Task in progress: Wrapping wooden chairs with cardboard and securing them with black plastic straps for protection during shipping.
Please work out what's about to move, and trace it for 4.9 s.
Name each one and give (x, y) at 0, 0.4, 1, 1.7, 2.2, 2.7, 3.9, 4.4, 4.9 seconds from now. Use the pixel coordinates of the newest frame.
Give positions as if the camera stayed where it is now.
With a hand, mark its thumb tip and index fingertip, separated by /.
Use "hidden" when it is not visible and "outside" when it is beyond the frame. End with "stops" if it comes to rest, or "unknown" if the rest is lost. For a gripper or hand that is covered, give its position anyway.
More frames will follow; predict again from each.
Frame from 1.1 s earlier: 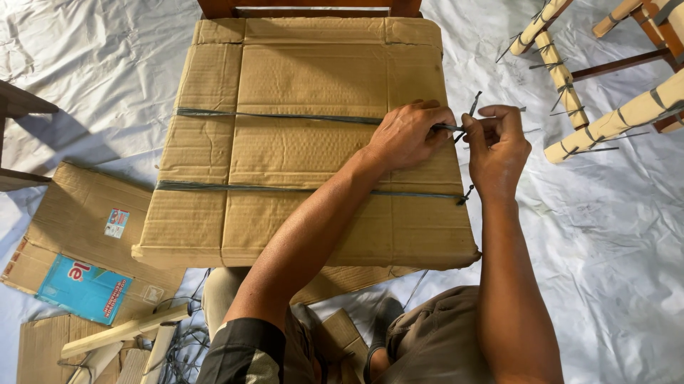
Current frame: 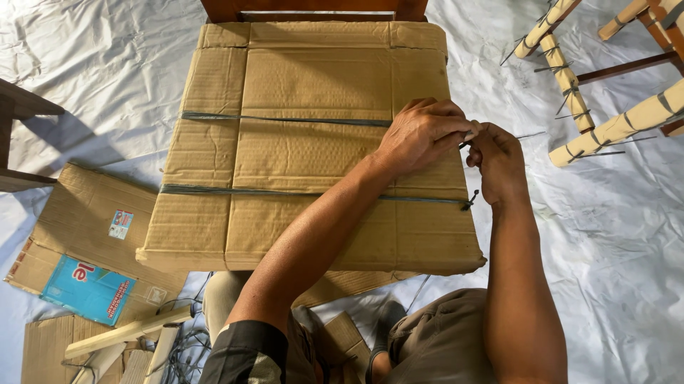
left hand: (465, 138)/(470, 134) (462, 133)/(462, 133) (456, 126)/(457, 132) (456, 137)/(464, 124) (450, 142)/(446, 140) (450, 138)/(448, 137) (448, 140)/(448, 130) (453, 140)/(449, 132) (453, 142)/(450, 138)
right hand: (478, 130)/(465, 139) (469, 127)/(472, 135) (458, 139)/(460, 133) (453, 139)/(448, 134) (453, 143)/(449, 137) (472, 130)/(459, 153) (459, 145)/(460, 152) (468, 140)/(469, 146) (468, 135)/(468, 138)

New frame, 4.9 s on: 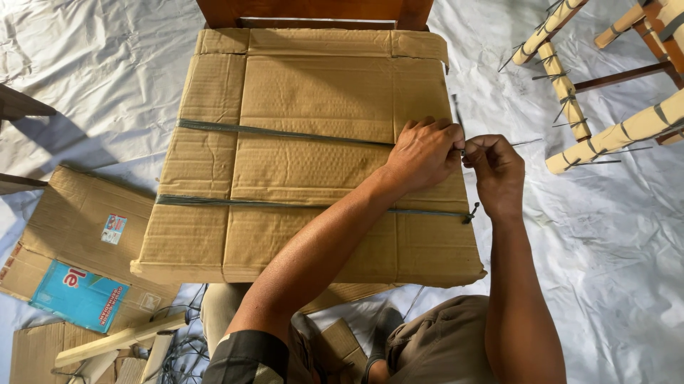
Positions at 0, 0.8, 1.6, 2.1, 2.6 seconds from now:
right hand: (471, 145)/(471, 148) (467, 150)/(458, 161) (469, 149)/(467, 157) (464, 162)/(462, 165) (461, 170)/(457, 164)

